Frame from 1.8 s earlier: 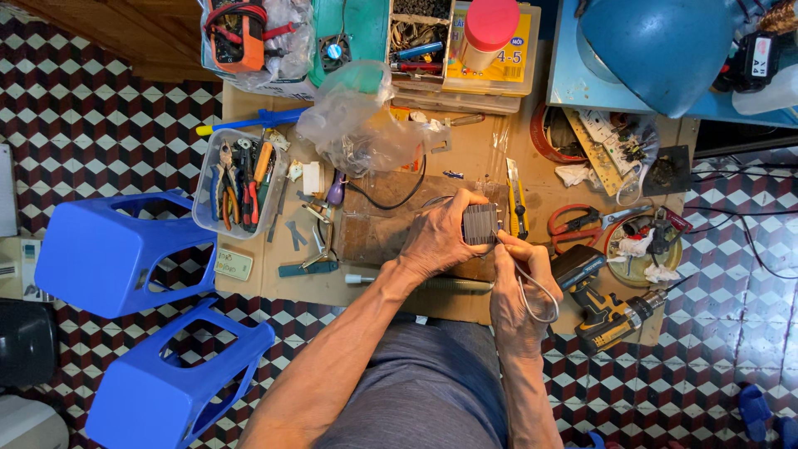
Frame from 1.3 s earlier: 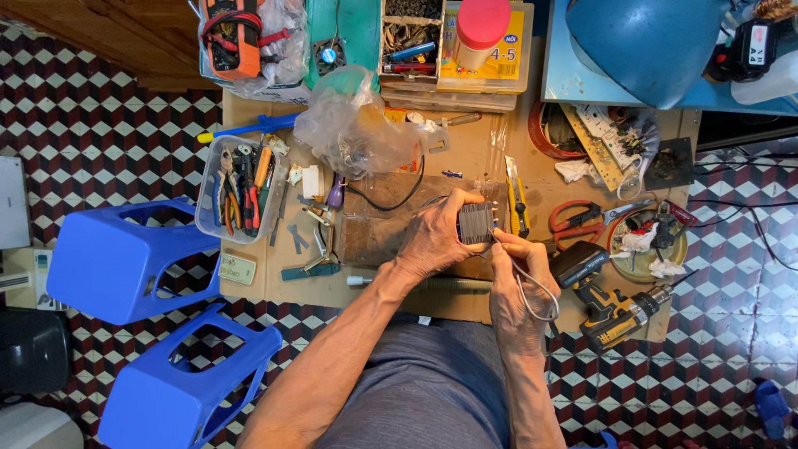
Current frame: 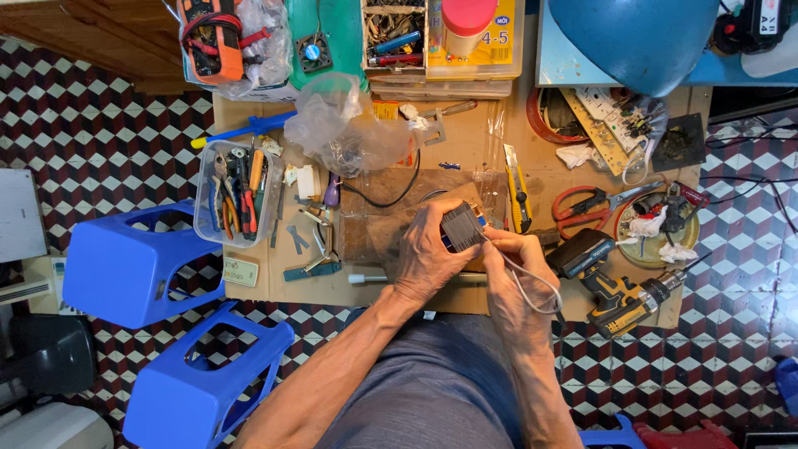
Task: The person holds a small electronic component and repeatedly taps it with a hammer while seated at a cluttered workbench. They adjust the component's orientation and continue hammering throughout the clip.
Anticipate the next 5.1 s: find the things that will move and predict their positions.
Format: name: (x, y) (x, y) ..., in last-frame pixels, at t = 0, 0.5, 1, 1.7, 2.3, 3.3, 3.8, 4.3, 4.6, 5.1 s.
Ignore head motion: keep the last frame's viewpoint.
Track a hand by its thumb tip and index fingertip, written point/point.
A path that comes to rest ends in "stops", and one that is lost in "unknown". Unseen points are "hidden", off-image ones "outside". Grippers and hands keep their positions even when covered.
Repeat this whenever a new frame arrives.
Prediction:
thin metal tool with loop handle: (527, 279) (526, 274) (545, 279) (535, 285) (542, 292) (537, 288) (531, 283) (524, 272) (527, 274) (520, 276)

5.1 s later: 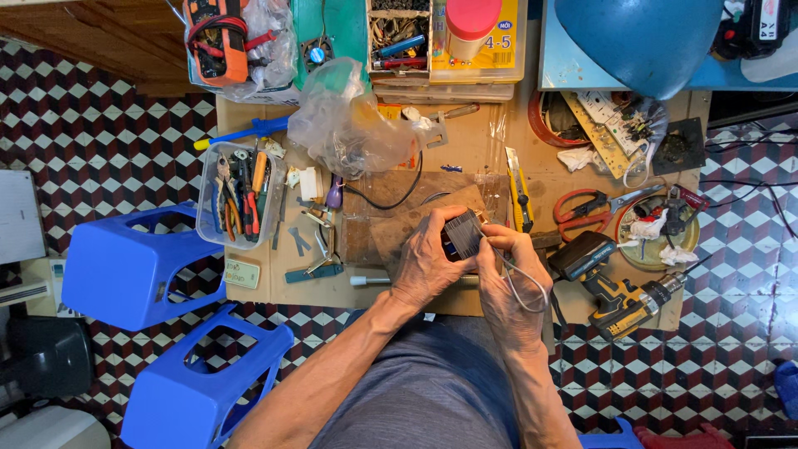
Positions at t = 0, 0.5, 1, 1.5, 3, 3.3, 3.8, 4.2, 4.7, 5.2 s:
small laminated transformer: (463, 236) (461, 235) (459, 237) (460, 234) (468, 239) (470, 242) (476, 240) (485, 244) (482, 241) (478, 241)
thin metal tool with loop handle: (520, 279) (520, 283) (532, 266) (534, 269) (539, 240) (497, 234) (491, 245) (519, 236) (538, 215) (538, 215)
left hand: (483, 255)/(459, 210) (485, 254)/(458, 212) (472, 257)/(455, 213) (467, 227)/(460, 212) (469, 228)/(462, 212) (471, 230)/(462, 213) (474, 230)/(464, 212) (482, 264)/(474, 207) (477, 255)/(463, 209) (474, 257)/(455, 209)
right hand: (484, 242)/(492, 235) (484, 242)/(489, 239) (487, 238)/(489, 234) (488, 243)/(488, 235) (541, 259)/(519, 265) (498, 258)/(490, 267) (487, 265)/(479, 282) (519, 247)/(512, 257) (509, 248)/(519, 236) (494, 249)/(510, 227)

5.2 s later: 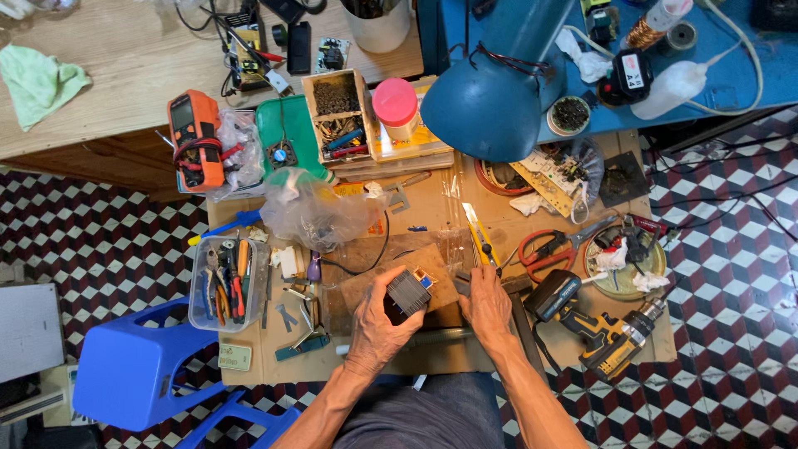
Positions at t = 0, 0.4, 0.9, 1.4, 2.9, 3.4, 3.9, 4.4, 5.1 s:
small laminated transformer: (409, 293) (410, 284) (410, 284) (393, 283) (394, 287) stops
E-shaped metal lamination sheet: (463, 286) (475, 289) (466, 256) (475, 298) (433, 305) stops
left hand: (423, 309)/(399, 267) (389, 246)/(379, 225) (415, 234)/(419, 226) (415, 306)/(390, 261) (420, 298)/(398, 266) (420, 301)/(399, 266) stops
right hand: (463, 300)/(474, 277) (484, 287)/(483, 281) (490, 262)/(491, 247) (497, 290)/(497, 289) (437, 311)/(442, 305) (436, 312)/(439, 306) stops

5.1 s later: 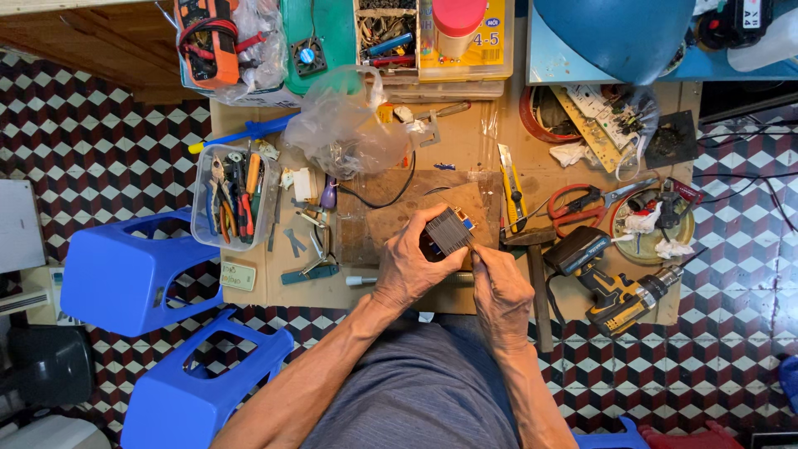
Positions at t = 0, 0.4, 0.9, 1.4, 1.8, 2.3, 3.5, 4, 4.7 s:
thin metal tool with loop handle: (530, 215) (530, 215) (530, 215) (530, 215) (530, 215) (536, 219) (531, 271) (554, 283) (508, 231)
E-shaped metal lamination sheet: (471, 249) (472, 248) (488, 249) (501, 251) (512, 252) (513, 262) hidden hidden hidden
left hand: (465, 249)/(442, 206) (465, 249)/(442, 205) (468, 251)/(443, 206) (465, 252)/(439, 210) (460, 258)/(437, 204) (442, 261)/(444, 210) (446, 249)/(449, 201) (448, 251)/(449, 199) (452, 253)/(452, 201)
right hand: (477, 257)/(479, 246) (476, 255)/(477, 241) (477, 256)/(477, 241) (475, 257)/(475, 243) (527, 263)/(528, 251) (532, 222)/(522, 228) (492, 254)/(495, 249) (507, 263)/(498, 244) (482, 257)/(477, 234)

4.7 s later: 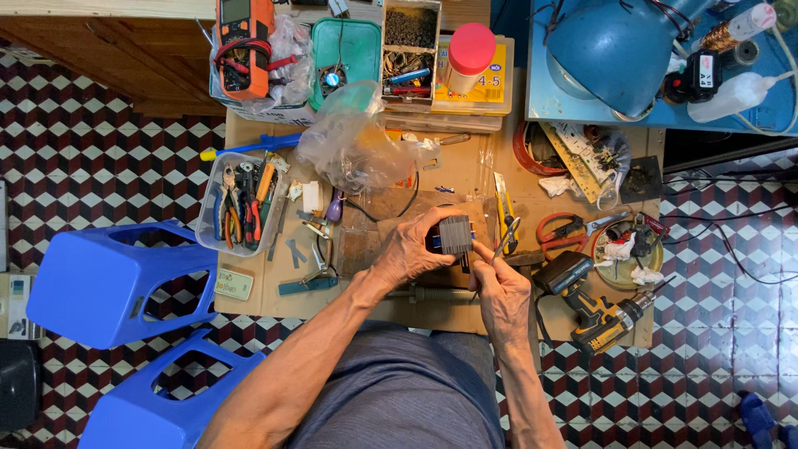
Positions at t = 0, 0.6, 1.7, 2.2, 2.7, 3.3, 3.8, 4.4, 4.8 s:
thin metal tool with loop handle: (505, 241) (554, 265) (530, 280) (532, 278) (530, 276) (525, 255) (520, 256) stops
left hand: (453, 260)/(457, 212) (455, 257)/(455, 207) (461, 252)/(455, 209) (462, 252)/(455, 209) (462, 252)/(455, 209) (459, 237)/(457, 212) stops
right hand: (481, 265)/(475, 245) (509, 260)/(500, 248) (480, 258)/(485, 249) (483, 258)/(487, 249) (481, 257)/(485, 248) (477, 235)/(481, 229) stops

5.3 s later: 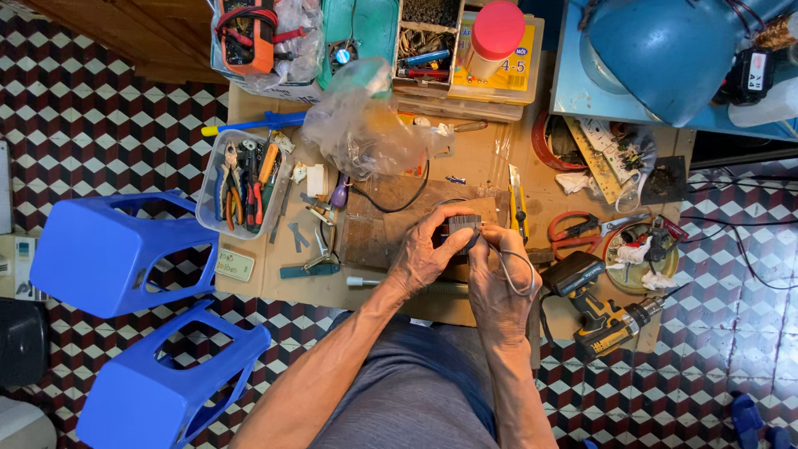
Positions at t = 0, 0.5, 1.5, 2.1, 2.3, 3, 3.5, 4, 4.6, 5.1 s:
thin metal tool with loop handle: (512, 267) (507, 283) (508, 292) (486, 300) (527, 274) (531, 261) (522, 253) (517, 247) (514, 254) (511, 247)
left hand: (468, 234)/(468, 213) (467, 232)/(466, 212) (467, 229)/(465, 210) (468, 233)/(467, 214) (467, 232)/(466, 213) (477, 285)/(462, 201) (469, 283)/(447, 260) (464, 280)/(458, 265) (466, 281)/(455, 266) (467, 278)/(459, 207)
right hand: (481, 234)/(486, 233) (478, 245)/(480, 235) (479, 250)/(482, 242) (471, 257)/(476, 253) (487, 250)/(490, 249) (484, 244)/(484, 242) (481, 245)/(483, 244) (473, 246)/(476, 248) stops

